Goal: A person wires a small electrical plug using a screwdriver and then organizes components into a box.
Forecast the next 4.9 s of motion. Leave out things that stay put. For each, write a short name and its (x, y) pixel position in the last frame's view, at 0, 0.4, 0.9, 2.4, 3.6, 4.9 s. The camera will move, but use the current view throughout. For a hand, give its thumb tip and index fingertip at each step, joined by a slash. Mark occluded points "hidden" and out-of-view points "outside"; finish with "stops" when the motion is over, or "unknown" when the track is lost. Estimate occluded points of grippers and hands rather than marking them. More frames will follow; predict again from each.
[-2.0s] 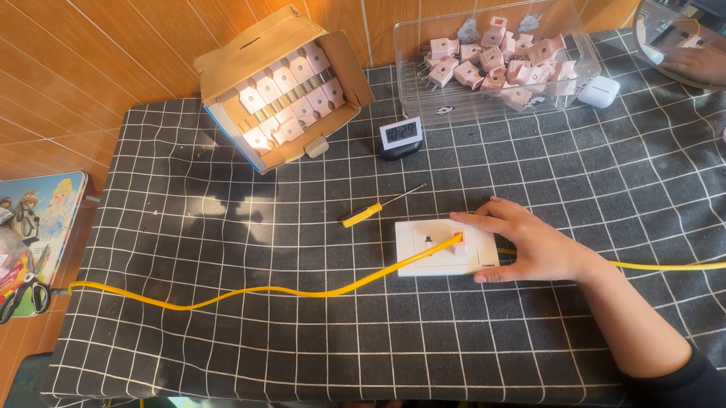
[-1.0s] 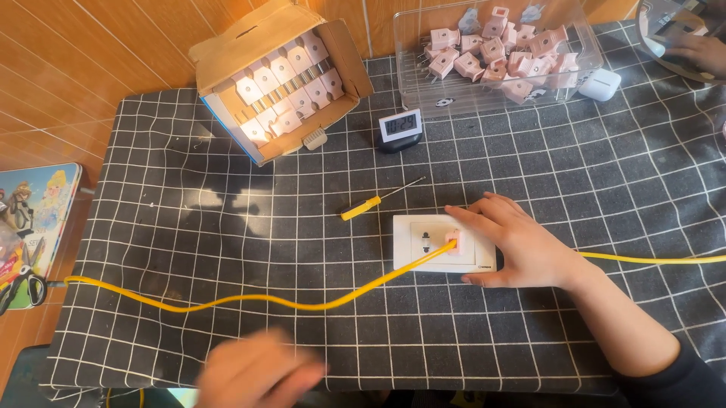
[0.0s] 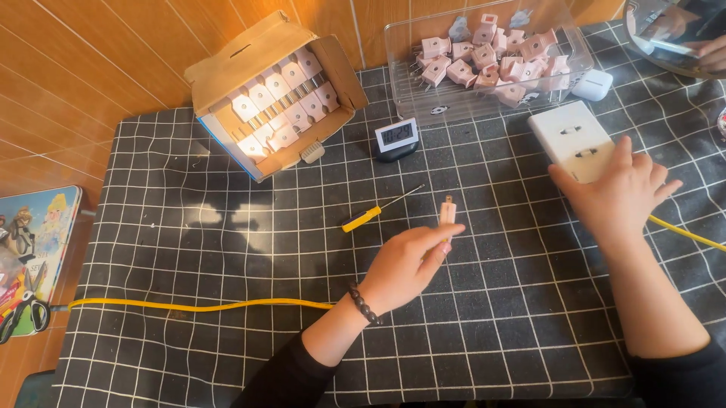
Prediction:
yellow cable with stripped end: (267, 301) (268, 292) (273, 287) (282, 272) (279, 266) (277, 267)
yellow-handled screwdriver: (377, 211) (377, 211) (377, 211) (426, 214) (429, 212) (433, 216)
pink plug body: (447, 213) (463, 223) (464, 229) (491, 202) stops
left hand: (445, 247)/(462, 228) (451, 255)/(450, 245) (444, 239)/(419, 251) (415, 225)/(431, 213) (418, 220)/(431, 197) (423, 226)/(437, 200)
right hand: (551, 170)/(618, 148) (492, 217)/(471, 204) (468, 225)/(453, 206) (514, 193)/(481, 173) (499, 194)/(488, 175) (500, 194)/(490, 176)

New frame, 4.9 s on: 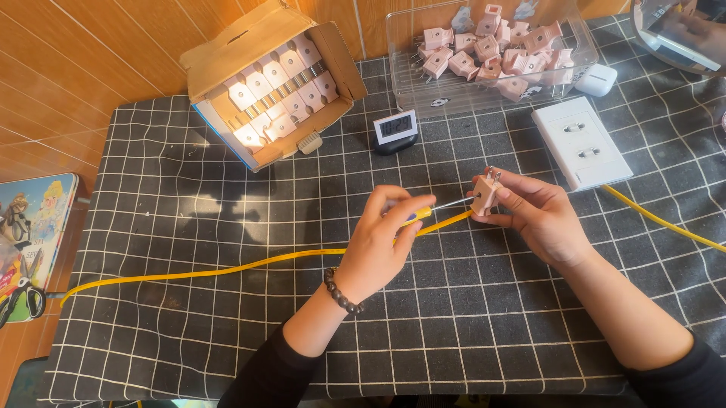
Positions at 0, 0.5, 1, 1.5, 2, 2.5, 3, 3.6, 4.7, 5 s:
yellow-handled screwdriver: (425, 212) (428, 212) (421, 211) (418, 217) (420, 215) (411, 208) (426, 232) (431, 242) (424, 213) (421, 215)
pink plug body: (485, 195) (483, 196) (480, 197) (480, 198) (482, 198) (486, 197) (501, 198) hidden (507, 183) (507, 183)
pink plug cover: hidden hidden hidden hidden hidden (476, 186) (422, 200) stops
metal plug prong: hidden hidden hidden hidden hidden hidden (494, 168) (492, 182) (495, 203) (493, 204)
left hand: (415, 222)/(430, 196) (422, 223)/(433, 211) (416, 215)/(420, 202) (410, 215)/(412, 209) (419, 215)/(416, 207) (417, 213)/(409, 204) (418, 240)/(422, 222) (422, 243)/(422, 235) (410, 222)/(432, 205) (422, 226)/(424, 208)
right hand: (495, 191)/(485, 172) (493, 193)/(483, 171) (492, 195)/(482, 174) (491, 195)/(480, 176) (493, 193)/(483, 174) (500, 189)/(487, 175) (502, 185)/(497, 166) (509, 186)/(496, 176) (499, 197)/(495, 204) (496, 198)/(493, 203)

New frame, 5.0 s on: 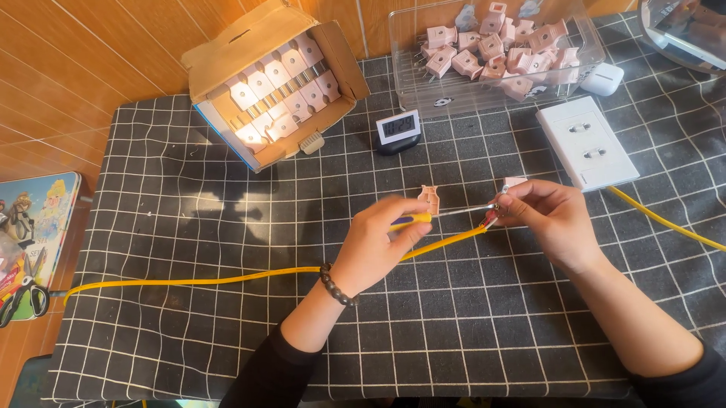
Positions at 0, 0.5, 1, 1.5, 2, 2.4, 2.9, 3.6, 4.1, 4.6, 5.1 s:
yellow cable with stripped end: (272, 273) (272, 274) (270, 274) (263, 259) (261, 248) stops
yellow-handled screwdriver: (427, 216) (425, 213) (439, 249) (406, 211) (449, 265) (445, 278) (439, 272) (424, 257) (435, 270) (436, 267) (431, 219)
pink plug body: (514, 182) (514, 182) (514, 182) (514, 182) (514, 182) (514, 182) (515, 190) (474, 229) (474, 248) (472, 252) (506, 199)
metal plug prong: (499, 205) (497, 206) (501, 202) (503, 197) (467, 236) (467, 268) (463, 258) (459, 244) (465, 250) (462, 249) (496, 189)
left hand: (427, 228)/(429, 209) (419, 222)/(428, 205) (433, 255)/(436, 235) (395, 216)/(393, 205) (447, 253)/(464, 247) (443, 254)/(456, 257) (433, 237)/(446, 249) (441, 242)/(449, 236) (444, 250)/(453, 248) (442, 249)/(451, 246) (429, 233)/(424, 212)
right hand: (502, 199)/(499, 205) (502, 199)/(498, 205) (506, 192)/(499, 191) (512, 189)/(510, 187) (471, 245)/(463, 243) (467, 266)/(457, 262) (514, 203)/(518, 171) (465, 244)/(459, 254) (454, 259)/(459, 274) (455, 257)/(473, 286) (494, 197)/(499, 227)

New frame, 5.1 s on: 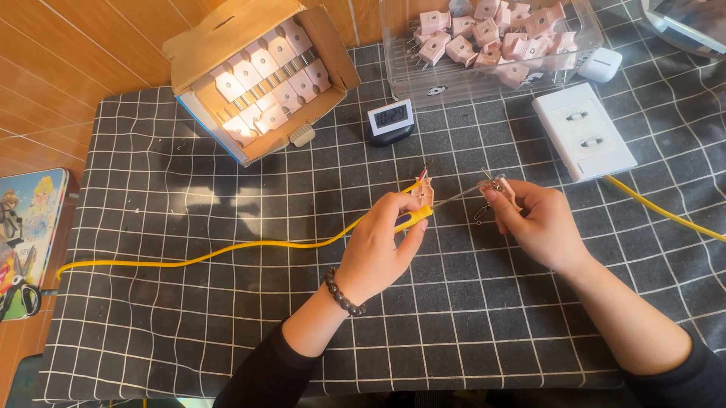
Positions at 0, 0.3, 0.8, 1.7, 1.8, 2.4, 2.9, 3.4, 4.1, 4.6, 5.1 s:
yellow-handled screwdriver: (425, 212) (429, 217) (426, 216) (429, 216) (433, 215) (429, 218) (429, 218) (418, 205) (409, 242) (423, 251) (418, 252)
pink plug body: (501, 190) (500, 189) (498, 192) (495, 196) (495, 195) (493, 198) (495, 196) (509, 182) (505, 187) (495, 206) (489, 213)
metal plug prong: (491, 180) (491, 180) (490, 186) (483, 184) (484, 183) (480, 186) (482, 184) (506, 166) (500, 170) (491, 186) (486, 195)
metal plug prong: (481, 212) (481, 212) (481, 212) (481, 212) (481, 212) (481, 212) (481, 212) (481, 212) (472, 211) (458, 221) (449, 228)
left hand: (424, 226)/(418, 205) (431, 229)/(426, 210) (417, 216)/(416, 218) (422, 224)/(420, 206) (428, 227)/(436, 211) (443, 228)/(436, 201) (438, 225)/(432, 198) (412, 211)/(418, 194) (432, 223)/(436, 210) (442, 240)/(448, 217) (439, 234)/(443, 215)
right hand: (490, 188)/(495, 219) (490, 189)/(494, 220) (487, 190)/(494, 226) (486, 199)/(498, 226) (487, 199)/(499, 227) (487, 201)/(496, 227) (488, 200)/(499, 226) (499, 174)/(491, 191) (497, 178)/(478, 201) (491, 198)/(466, 223) (487, 210)/(464, 232)

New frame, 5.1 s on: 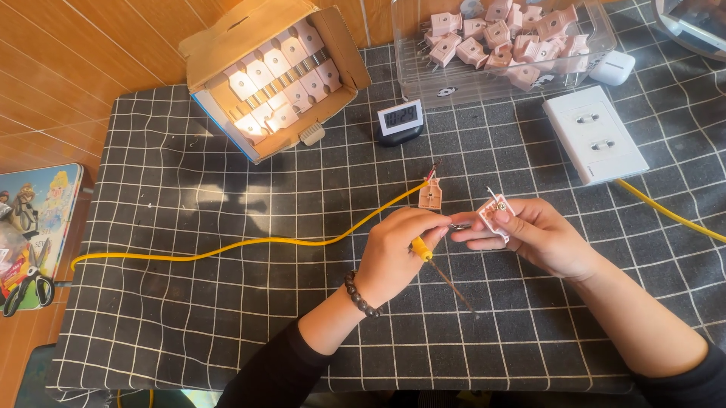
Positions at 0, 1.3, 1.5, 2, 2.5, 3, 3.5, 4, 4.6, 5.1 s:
yellow-handled screwdriver: (424, 252) (426, 257) (428, 262) (405, 194) (436, 221) (444, 219) (447, 216) (432, 205) (393, 185) (406, 194)
pink plug body: (497, 214) (479, 243) (479, 248) (503, 202) (521, 185) (514, 190) (508, 191) (509, 187) (515, 182) (510, 185)
pink plug cover: (430, 196) (430, 196) (430, 196) (430, 196) (430, 196) (430, 196) (430, 196) (430, 196) (430, 196) (426, 182)
metal plug prong: (493, 196) (461, 224) (461, 231) (493, 199) (525, 167) (515, 173) (504, 174) (509, 167) (517, 164) (510, 167)
metal plug prong: (457, 227) (467, 244) (466, 247) (489, 206) (511, 168) (503, 174) (496, 175) (499, 169) (505, 166) (498, 169)
left hand: (446, 234)/(450, 216) (451, 245)/(464, 239) (447, 243)/(462, 243) (420, 205)/(413, 190) (437, 237)/(441, 212) (436, 235)/(443, 217) (435, 229)/(447, 224) (423, 214)/(429, 207) (384, 207)/(381, 190) (437, 231)/(440, 207)
right hand: (495, 211)/(471, 233) (474, 235)/(472, 270) (470, 245)/(478, 276) (499, 200)/(492, 228) (509, 186)/(501, 206) (503, 194)/(499, 213) (500, 195)/(498, 219) (502, 190)/(498, 216) (509, 184)/(501, 209) (504, 188)/(499, 212)

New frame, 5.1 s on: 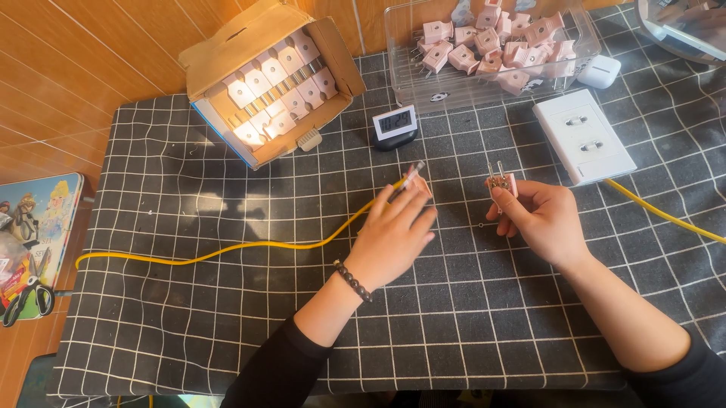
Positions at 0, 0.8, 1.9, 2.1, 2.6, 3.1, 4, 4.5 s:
pink plug body: (501, 187) (500, 188) (494, 194) (486, 202) (490, 198) (471, 220) (483, 201) (469, 223)
pink plug cover: (420, 185) (432, 207) (436, 225) (438, 225) (441, 216) (448, 226) (448, 218) (460, 227)
metal plug prong: (501, 169) (498, 171) (491, 177) (482, 187) (486, 183) (468, 204) (488, 180) hidden
metal plug prong: (490, 171) (488, 173) (481, 180) (470, 191) (475, 187) (456, 209) (476, 182) hidden
left hand: (433, 233)/(435, 210) (435, 238)/(446, 233) (419, 227)/(434, 225) (418, 234)/(432, 232) (435, 230)/(440, 224) (442, 234)/(432, 214) (453, 239)/(451, 212) (460, 247)/(463, 214)
right hand: (496, 190)/(492, 213) (493, 191)/(492, 215) (488, 196)/(488, 223) (479, 205)/(479, 233) (484, 201)/(478, 222) (470, 220)/(451, 229) (478, 200)/(465, 202) (477, 208)/(448, 228)

